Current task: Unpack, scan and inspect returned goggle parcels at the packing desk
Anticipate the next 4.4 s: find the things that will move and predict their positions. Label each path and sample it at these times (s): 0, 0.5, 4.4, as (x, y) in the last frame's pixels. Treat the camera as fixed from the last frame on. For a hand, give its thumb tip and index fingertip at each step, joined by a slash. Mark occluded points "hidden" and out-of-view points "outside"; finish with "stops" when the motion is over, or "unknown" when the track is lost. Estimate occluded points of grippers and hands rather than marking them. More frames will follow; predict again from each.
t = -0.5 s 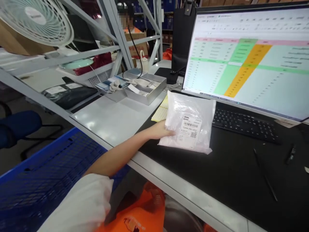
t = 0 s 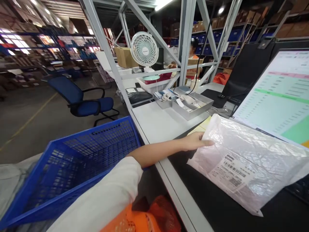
white padded parcel with barcode label: (246, 162) (211, 157) (208, 153)
left hand: (216, 145)/(215, 142) (203, 143)/(205, 139) (203, 129)/(201, 127)

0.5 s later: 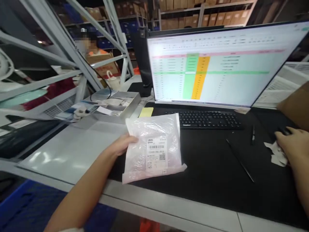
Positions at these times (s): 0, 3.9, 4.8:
left hand: (140, 141)/(142, 135) (132, 130)/(133, 127) unknown

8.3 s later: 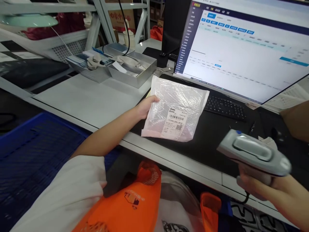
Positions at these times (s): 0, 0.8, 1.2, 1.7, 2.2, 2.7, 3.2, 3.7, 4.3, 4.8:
white padded parcel with barcode label: (175, 111) (171, 113) (173, 129) (176, 126) (175, 128) (175, 131) stops
gray handheld barcode scanner: (253, 158) outside outside outside outside hidden hidden hidden hidden hidden
black computer mouse: (278, 135) (278, 135) (282, 138) (275, 132) (274, 134) (269, 132) (271, 132) (274, 132) (271, 134) (271, 134)
left hand: (159, 101)/(166, 102) (166, 105)/(165, 102) (171, 113)/(168, 111) (166, 107)/(160, 109) (163, 104)/(159, 105) (164, 105)/(162, 107) (165, 107)/(162, 107) (166, 108)/(162, 109) (162, 112)/(163, 109) (162, 110)/(162, 112)
right hand: (239, 178)/(231, 165) outside (281, 139)/(281, 138) (270, 129)/(272, 128) (269, 131)/(276, 128) (267, 131)/(271, 129) (268, 131)/(276, 127) (270, 131)/(282, 128) (268, 133)/(276, 129) (268, 132)/(272, 129)

